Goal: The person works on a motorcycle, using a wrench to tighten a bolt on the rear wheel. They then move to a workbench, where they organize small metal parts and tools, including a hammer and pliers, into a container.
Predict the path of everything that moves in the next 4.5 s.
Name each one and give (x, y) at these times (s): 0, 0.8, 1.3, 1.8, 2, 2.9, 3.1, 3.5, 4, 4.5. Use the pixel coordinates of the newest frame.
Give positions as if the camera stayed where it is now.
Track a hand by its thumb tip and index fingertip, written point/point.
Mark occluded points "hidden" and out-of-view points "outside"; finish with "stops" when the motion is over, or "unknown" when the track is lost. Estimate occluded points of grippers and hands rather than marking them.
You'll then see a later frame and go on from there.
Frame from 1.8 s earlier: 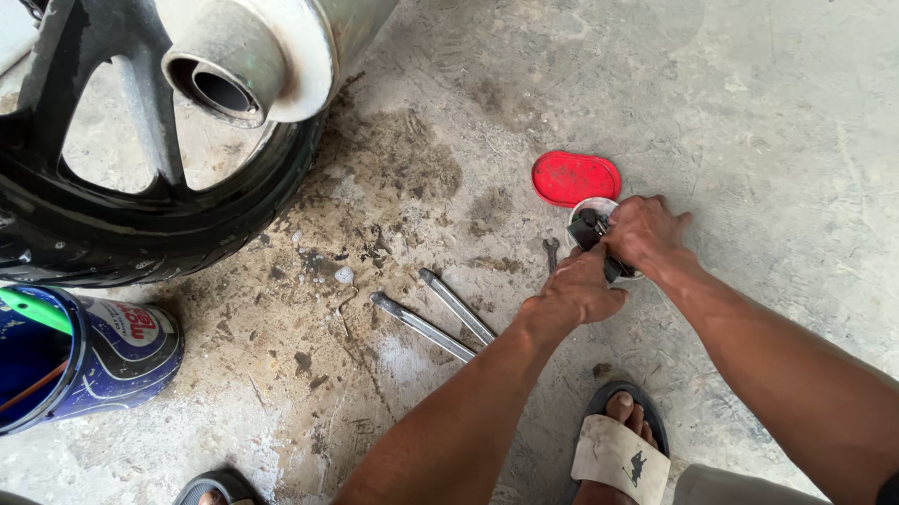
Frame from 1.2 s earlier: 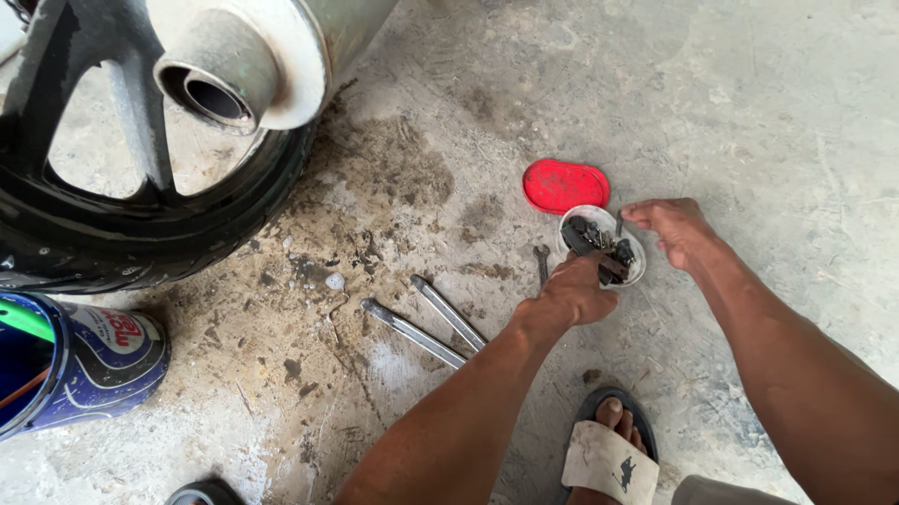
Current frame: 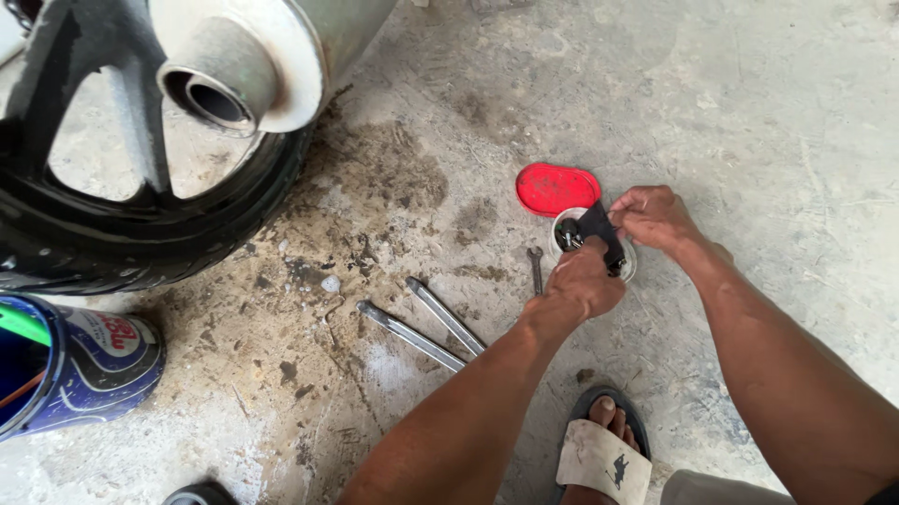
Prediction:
dark rectangular rubber sheet: (598, 230) (579, 238) (568, 243) stops
motorcycle rear wheel with black tire: (140, 151) (140, 151) (140, 151) (140, 151) (140, 151) outside outside outside (9, 67) (14, 36)
left hand: (613, 281)/(599, 243) (481, 279)/(467, 243) (221, 255)/(225, 235) (75, 239)/(47, 194) (17, 203)/outside outside outside (2, 282)/outside (115, 307)/(60, 252) (136, 303)/(106, 253)
right hand: (616, 219)/(613, 215) (530, 225)/(523, 223) (279, 231)/(260, 217) (144, 176)/(120, 177) (114, 141)/(89, 138) outside (3, 90)/outside (57, 154)/(44, 159) (99, 182)/(81, 175) (105, 181)/(162, 196)

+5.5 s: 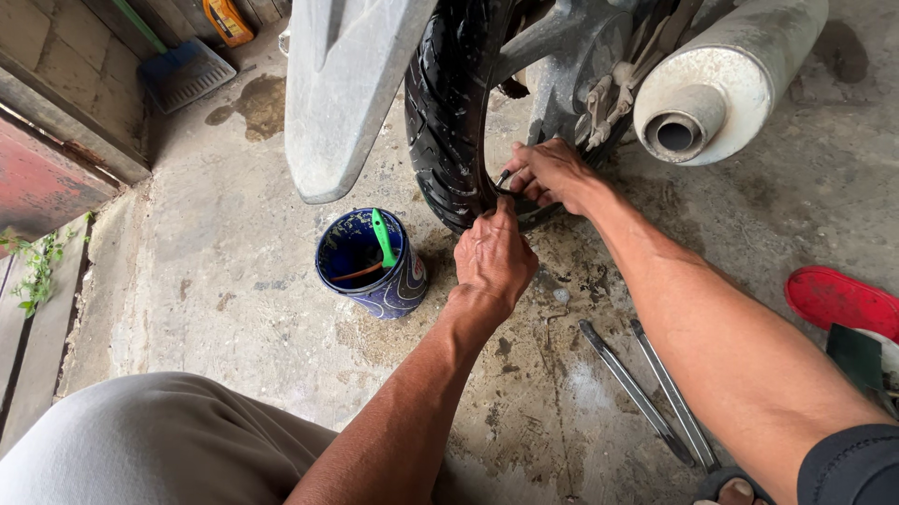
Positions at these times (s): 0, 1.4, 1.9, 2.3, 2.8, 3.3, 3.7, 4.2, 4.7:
right hand: (517, 151)/(516, 179) (499, 171)/(526, 187) (499, 163)/(531, 185) (502, 168)/(527, 185) (498, 173)/(525, 188) (500, 166)/(526, 188) (497, 172)/(515, 187) stops

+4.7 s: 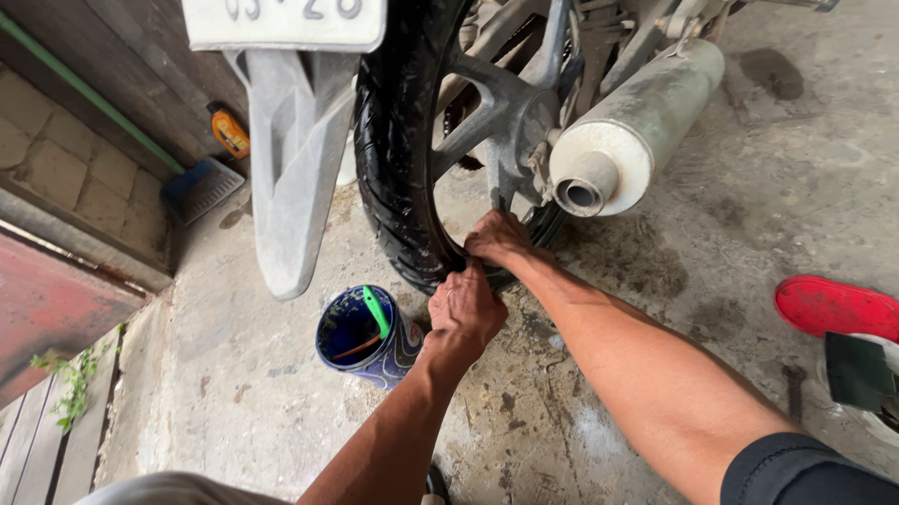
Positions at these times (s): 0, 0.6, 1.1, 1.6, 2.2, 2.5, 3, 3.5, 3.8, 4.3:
small open-end wrench: (795, 394) (795, 394) (795, 394) (795, 394) (795, 394) (795, 394) (795, 394) (776, 389) (691, 376) (537, 352)
left hand: (490, 299)/(474, 282) (472, 306)/(465, 299) (434, 310)/(408, 312) (426, 311)/(403, 308) (461, 351)/(449, 339) (490, 353)/(479, 343) (539, 363)/(526, 352) (533, 381)/(528, 368) (531, 375)/(524, 368) (518, 341)/(494, 331)
right hand: (473, 238)/(485, 246) (461, 229)/(460, 234) (475, 294)/(483, 297) (513, 312)/(522, 316) (649, 377)/(656, 382) (672, 397)/(690, 404) (687, 408)/(718, 423) (760, 412)/(789, 417) (734, 379)/(747, 389) (559, 374)/(557, 368)

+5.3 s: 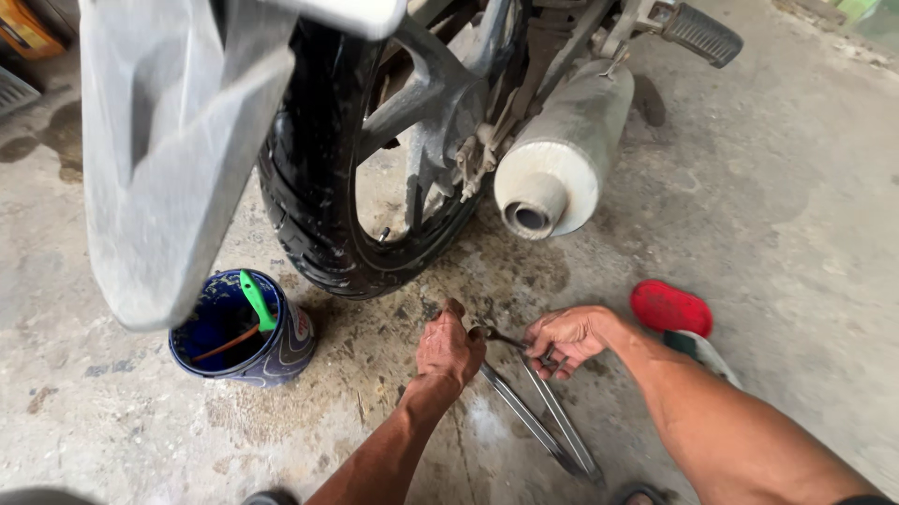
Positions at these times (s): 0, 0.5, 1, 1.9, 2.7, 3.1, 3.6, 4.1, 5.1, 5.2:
small open-end wrench: (506, 339) (685, 268) hidden hidden hidden outside outside hidden hidden hidden
left hand: (478, 334)/(458, 313) (635, 286)/(596, 297) unknown
right hand: (529, 357)/(529, 357) (660, 318)/(671, 324) unknown

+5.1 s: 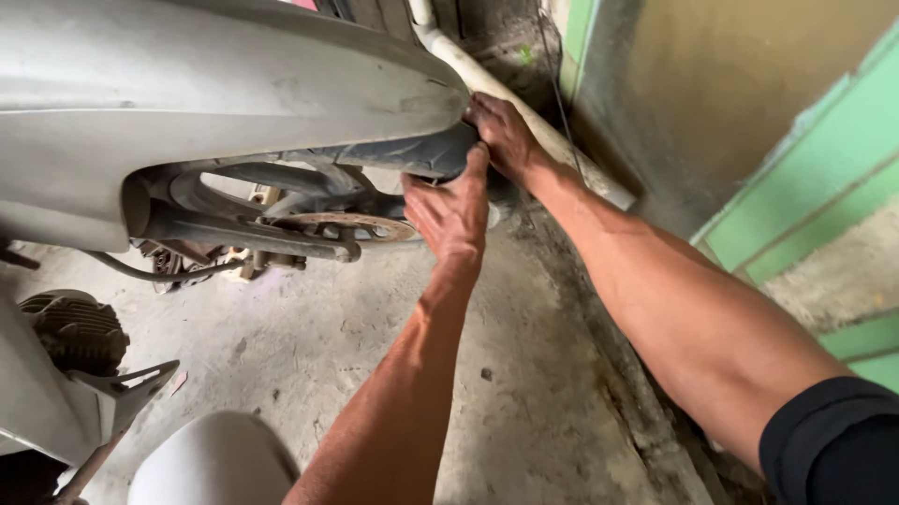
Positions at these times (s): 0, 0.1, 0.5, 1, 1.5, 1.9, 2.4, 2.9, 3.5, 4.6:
small open-end wrench: hidden hidden hidden hidden (525, 169) (525, 222) hidden hidden hidden outside
left hand: (483, 150)/(417, 161) (487, 151)/(407, 169) (477, 150)/(425, 164) (489, 146)/(410, 167) (503, 154)/(433, 185) (525, 204)/(526, 262) unknown
right hand: (468, 98)/(457, 108) (470, 97)/(450, 104) (473, 105)/(455, 113) (574, 180)/(565, 179) (529, 187)/(526, 207) (528, 249)/(535, 296) unknown

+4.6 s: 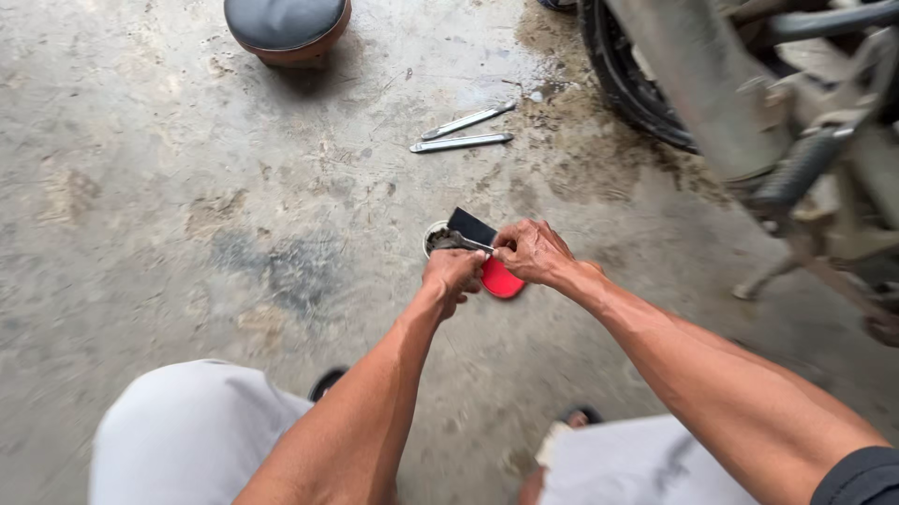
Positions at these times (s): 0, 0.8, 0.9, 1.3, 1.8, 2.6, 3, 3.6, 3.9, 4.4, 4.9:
red oval lid: (503, 279) (503, 279) (503, 279) (503, 279) (503, 279) (503, 279) (503, 279) (503, 279) (509, 263) (500, 226) (457, 239)
small open-end wrench: (475, 244) (456, 246) (456, 246) hidden hidden hidden hidden hidden hidden hidden hidden
left hand: (485, 254)/(485, 266) (431, 257)/(425, 244) (431, 257)/(425, 243) (434, 258)/(425, 242) (451, 258)/(443, 231) (474, 262)/(472, 233) (470, 262)/(466, 237) (472, 262)/(461, 235) (472, 262)/(462, 238) (469, 263)/(458, 243) (431, 259)/(421, 242)
right hand: (497, 253)/(497, 250) (480, 225)/(477, 220) (479, 218)/(476, 214) (463, 227)/(458, 221) (481, 233)/(480, 224) (480, 241)/(485, 225) (481, 230)/(487, 227) (523, 228)/(522, 222) (531, 246)/(531, 243) (507, 201)/(510, 202) (446, 262)/(451, 225)

